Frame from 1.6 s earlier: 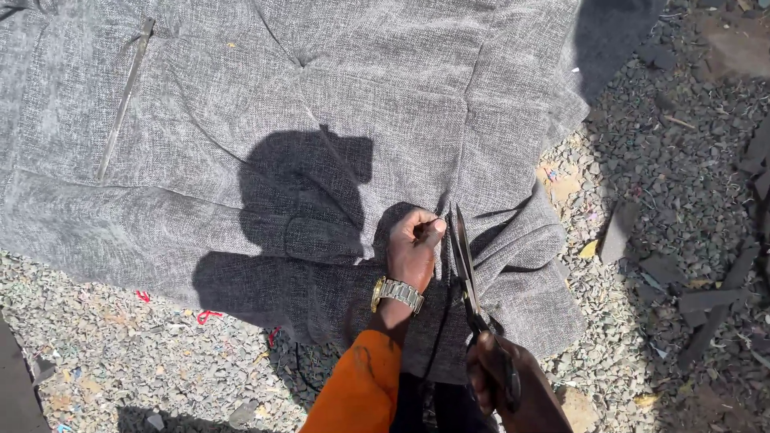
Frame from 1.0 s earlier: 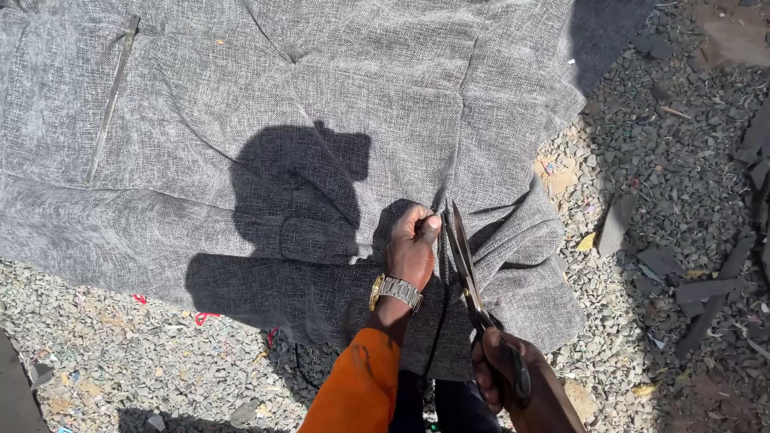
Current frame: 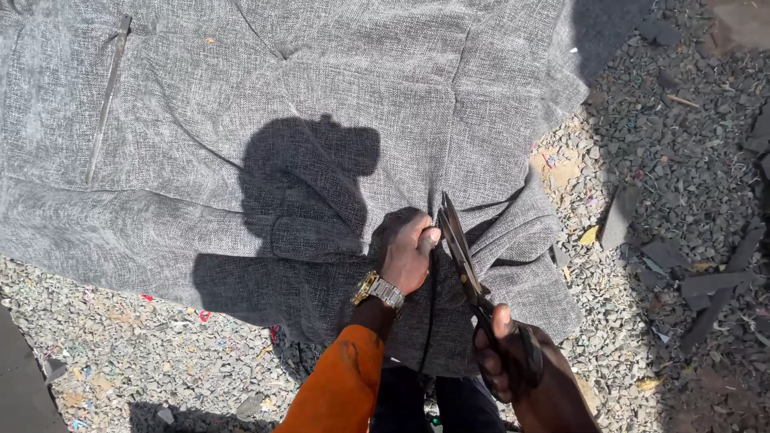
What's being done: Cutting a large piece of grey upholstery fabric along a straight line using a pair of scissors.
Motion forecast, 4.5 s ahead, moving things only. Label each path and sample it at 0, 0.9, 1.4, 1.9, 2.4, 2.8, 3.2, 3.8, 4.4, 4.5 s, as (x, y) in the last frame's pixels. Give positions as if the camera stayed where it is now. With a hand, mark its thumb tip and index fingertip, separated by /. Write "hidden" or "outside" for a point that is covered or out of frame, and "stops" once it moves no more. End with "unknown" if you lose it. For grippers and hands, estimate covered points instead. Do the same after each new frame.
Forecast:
large metal scissors with black handles: (470, 289) (475, 299) (481, 301) (461, 300) (459, 291) (462, 288) outside (474, 285) (468, 283) (468, 281)
left hand: (433, 236)/(436, 230) (429, 214)/(429, 211) (429, 210)/(431, 207) (429, 213)/(430, 213) (437, 237)/(436, 220) (432, 237)/(441, 217) (426, 221)/(417, 235) (429, 211)/(434, 204) stops
right hand: (505, 310)/(480, 346) (495, 331)/(479, 363) (499, 328)/(486, 367) (462, 324)/(462, 362) (475, 315)/(457, 353) (466, 311)/(459, 348) outside (496, 308)/(474, 347) (488, 309)/(466, 348) (488, 305)/(464, 343)

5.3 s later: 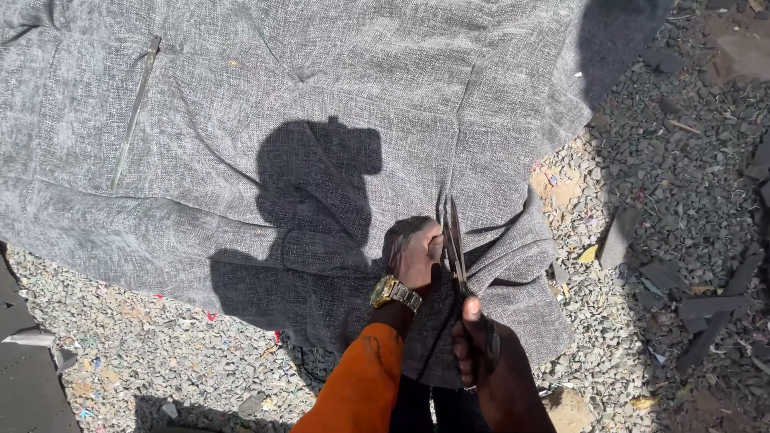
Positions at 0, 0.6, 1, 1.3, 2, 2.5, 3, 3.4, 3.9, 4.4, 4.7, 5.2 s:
large metal scissors with black handles: (463, 283) (478, 288) (467, 285) (462, 294) (462, 290) (458, 280) (462, 270) (472, 268) (461, 267) (618, 173) (496, 257) (466, 269)
left hand: (438, 231)/(438, 244) (443, 228)/(435, 221) (434, 225)/(437, 219) (434, 220)/(435, 220) (433, 218)/(434, 220) (434, 222)/(436, 219) (439, 216)/(443, 238) (437, 218)/(435, 246) (443, 235)/(445, 225) (419, 239)/(424, 246) (440, 209)/(436, 202) (430, 198)/(434, 189)
right hand: (474, 303)/(454, 338) (489, 307)/(477, 338) (475, 313)/(464, 343) (481, 323)/(456, 351) (477, 318)/(455, 347) (456, 310)/(456, 338) (472, 303)/(454, 323) (482, 311)/(472, 327) (451, 299)/(461, 318) (618, 255)/(568, 269) (521, 285)/(499, 322) (480, 289)/(461, 326)

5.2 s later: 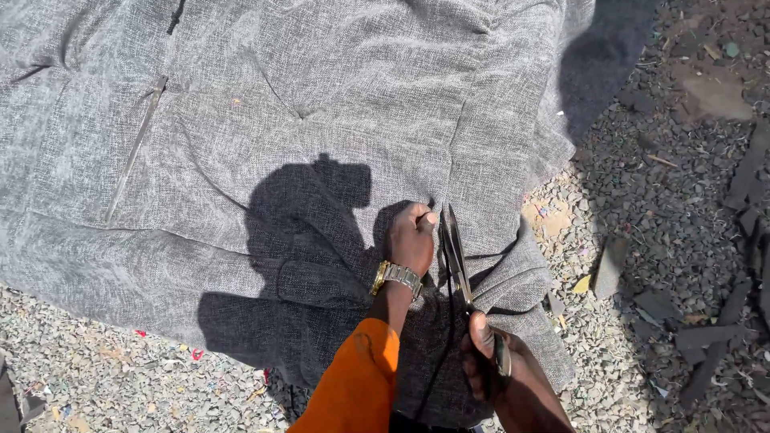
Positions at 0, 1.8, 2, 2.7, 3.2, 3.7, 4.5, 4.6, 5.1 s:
large metal scissors with black handles: (464, 295) hidden (485, 288) (455, 274) (476, 266) (487, 265) (452, 279) (452, 274) (450, 270)
left hand: (426, 226)/(430, 217) (444, 207)/(427, 201) (436, 206)/(437, 197) (434, 208)/(433, 202) (430, 213)/(433, 204) (431, 206)/(422, 215) (430, 207)/(427, 207) stops

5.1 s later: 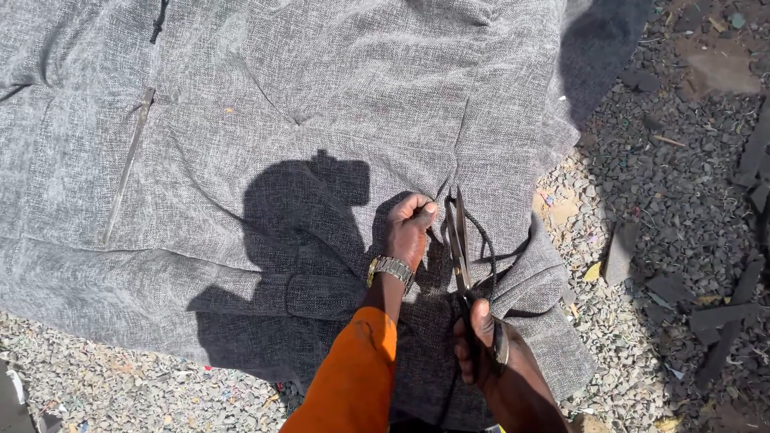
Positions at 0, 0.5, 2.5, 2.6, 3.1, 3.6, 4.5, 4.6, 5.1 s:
large metal scissors with black handles: (463, 279) (464, 272) (544, 234) (535, 243) (484, 293) (473, 287) (470, 277) (470, 273) (474, 268)
black piping cord: (491, 292) (491, 292) (288, 337) (336, 310) (300, 328) stops
left hand: (435, 209)/(433, 211) (436, 210)/(438, 208) (289, 340)/(293, 324) (321, 290)/(325, 278) (424, 208)/(431, 204) (437, 197)/(440, 192) (435, 203)/(429, 188) (436, 203)/(437, 194) (448, 201)/(435, 188)
right hand: (483, 305)/(454, 338) (490, 310)/(458, 324) (543, 273)/(550, 287) (545, 282)/(539, 294) (498, 333)/(492, 358) (481, 324)/(469, 342) (486, 317)/(463, 335) (489, 308)/(462, 330) (478, 307)/(480, 324)

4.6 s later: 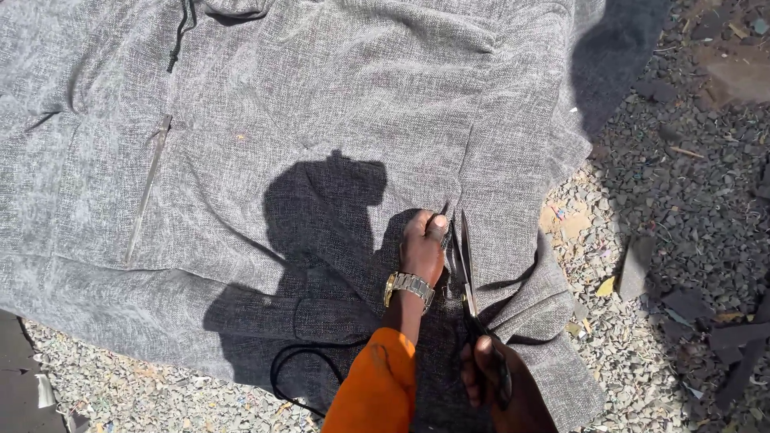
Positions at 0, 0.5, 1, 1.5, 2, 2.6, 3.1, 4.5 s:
large metal scissors with black handles: (469, 301) (474, 294) (490, 284) (487, 292) (492, 299) (478, 284) (497, 283) (480, 292)
left hand: (438, 226)/(440, 217) (450, 226)/(437, 212) (445, 237)/(451, 238) (459, 221)/(451, 221) (450, 230)/(444, 227) (453, 228)/(449, 226) (441, 219)/(452, 224) (446, 217)/(438, 207)
right hand: (487, 338)/(461, 357) (477, 335)/(479, 351) (526, 303)/(497, 345) (494, 331)/(494, 362) (503, 342)/(499, 363) (494, 315)/(476, 344) (524, 316)/(487, 342) (493, 327)/(480, 352)

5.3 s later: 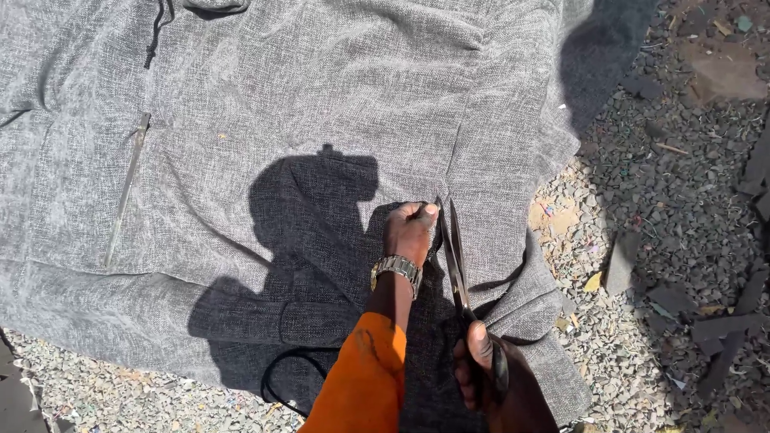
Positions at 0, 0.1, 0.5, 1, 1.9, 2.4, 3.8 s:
large metal scissors with black handles: (460, 295) (460, 298) (457, 297) (452, 292) (462, 303) (462, 283) (488, 274)
left hand: (429, 223)/(424, 208) (430, 223)/(425, 207) (430, 223)/(425, 207) (438, 220)/(438, 215) (440, 231)/(437, 218) (435, 239)/(437, 224) (441, 239)/(436, 237)
right hand: (478, 326)/(459, 355) (479, 329)/(457, 360) (474, 329)/(452, 354) (446, 325)/(454, 350) (461, 345)/(462, 364) (466, 315)/(466, 338) (508, 299)/(499, 333)

